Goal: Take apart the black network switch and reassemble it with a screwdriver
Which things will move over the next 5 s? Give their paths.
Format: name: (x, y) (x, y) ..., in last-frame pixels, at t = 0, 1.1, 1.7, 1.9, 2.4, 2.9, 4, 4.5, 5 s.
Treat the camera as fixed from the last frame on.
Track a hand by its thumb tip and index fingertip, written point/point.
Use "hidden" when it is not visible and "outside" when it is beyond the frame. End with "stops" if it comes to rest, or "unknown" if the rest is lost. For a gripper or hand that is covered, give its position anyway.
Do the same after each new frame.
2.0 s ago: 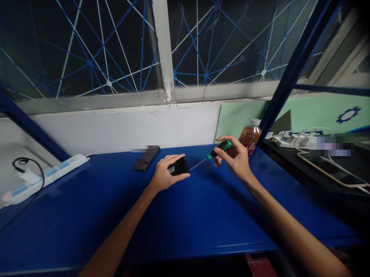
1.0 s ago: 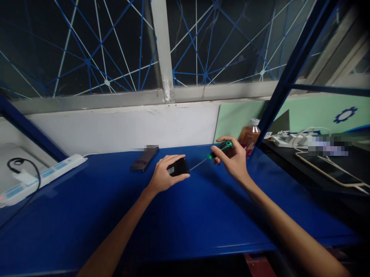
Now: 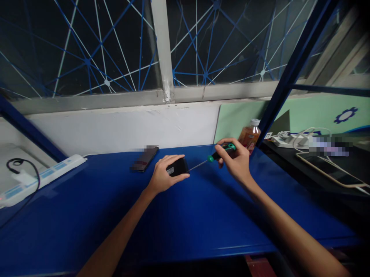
right hand: (216, 147)/(219, 145) (215, 149)/(219, 141) (214, 149)/(219, 141) (214, 150)/(219, 141) (214, 149)/(221, 139) (209, 154)/(220, 138) (214, 150)/(218, 137) (215, 152)/(219, 140) (213, 154)/(220, 143)

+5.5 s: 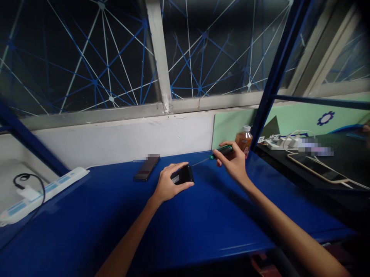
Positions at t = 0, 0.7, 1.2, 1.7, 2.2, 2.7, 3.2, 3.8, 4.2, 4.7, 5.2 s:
black network switch: (179, 176) (179, 178) (176, 186) stops
green and black screwdriver: (213, 156) (213, 157) (214, 173) (212, 177) stops
left hand: (193, 183)/(189, 164) (194, 185)/(191, 165) (196, 195)/(195, 170) (194, 195)/(194, 173) stops
right hand: (215, 152)/(221, 147) (214, 152)/(220, 148) (218, 169)/(219, 174) (213, 184)/(215, 181) (210, 182)/(212, 178) (210, 181)/(214, 178) (210, 178)/(213, 179) (209, 178)/(212, 177) (208, 182)/(212, 178) stops

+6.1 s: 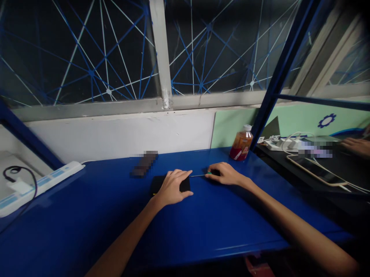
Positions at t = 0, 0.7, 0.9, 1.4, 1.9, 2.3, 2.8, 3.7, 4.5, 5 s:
black network switch: (172, 185) (172, 185) (172, 185) (172, 185) (172, 185) (172, 184) (174, 179) stops
green and black screwdriver: (209, 175) (210, 176) (210, 175) (210, 173) (214, 170) (215, 170) (211, 178) stops
left hand: (193, 194)/(193, 171) (193, 193)/(194, 171) (193, 193)/(194, 171) (196, 195)/(196, 181) (197, 195)/(198, 177) (190, 193)/(190, 172) (187, 187)/(188, 168) stops
right hand: (207, 176)/(210, 176) (207, 180)/(211, 175) (206, 180)/(209, 175) (208, 173)/(210, 174) (211, 170)/(214, 172) (212, 171)/(216, 174) (209, 179)/(213, 183) stops

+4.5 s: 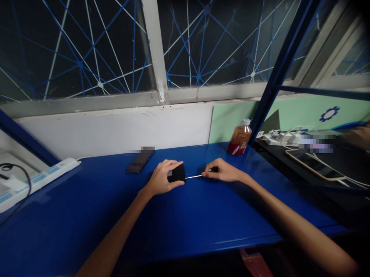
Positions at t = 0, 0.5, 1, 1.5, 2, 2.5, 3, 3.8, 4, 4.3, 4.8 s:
left hand: (183, 182)/(184, 163) (183, 182)/(184, 163) (184, 181)/(184, 163) (182, 179)/(181, 162) (183, 182)/(182, 166) (184, 185)/(184, 167) (183, 184)/(183, 166) (182, 184)/(184, 167) (182, 184)/(185, 168) (182, 183)/(186, 174) (182, 183)/(186, 176)
right hand: (204, 175)/(207, 179) (203, 174)/(208, 180) (204, 174)/(207, 178) (202, 175)/(206, 173) (204, 183)/(207, 178) (202, 177)/(211, 181) (202, 177)/(206, 178) (205, 182)/(208, 177) (204, 184)/(206, 176) (205, 180)/(207, 179) (203, 178)/(206, 178)

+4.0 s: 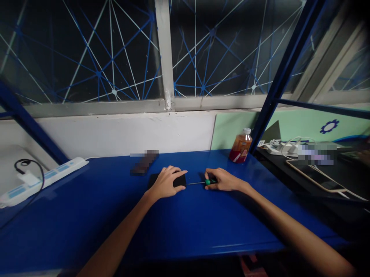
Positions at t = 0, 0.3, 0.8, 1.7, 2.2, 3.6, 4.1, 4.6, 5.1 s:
black network switch: (168, 181) (168, 180) (168, 180) (168, 180) (168, 180) (178, 178) (172, 175) (167, 183) (168, 183)
green and black screwdriver: (208, 182) (208, 181) (207, 180) (209, 181) (208, 180) (216, 170) stops
left hand: (184, 187)/(188, 172) (184, 186)/(189, 177) (185, 186)/(189, 180) (186, 186)/(189, 180) (183, 187)/(189, 181) (191, 183)/(191, 174) (183, 180)/(181, 172) (172, 171)/(169, 170) (158, 181)/(181, 171)
right hand: (206, 188)/(208, 181) (207, 184)/(209, 183) (206, 182)/(208, 182) (207, 187)/(210, 181) (206, 181)/(209, 182) (213, 171)/(217, 173) stops

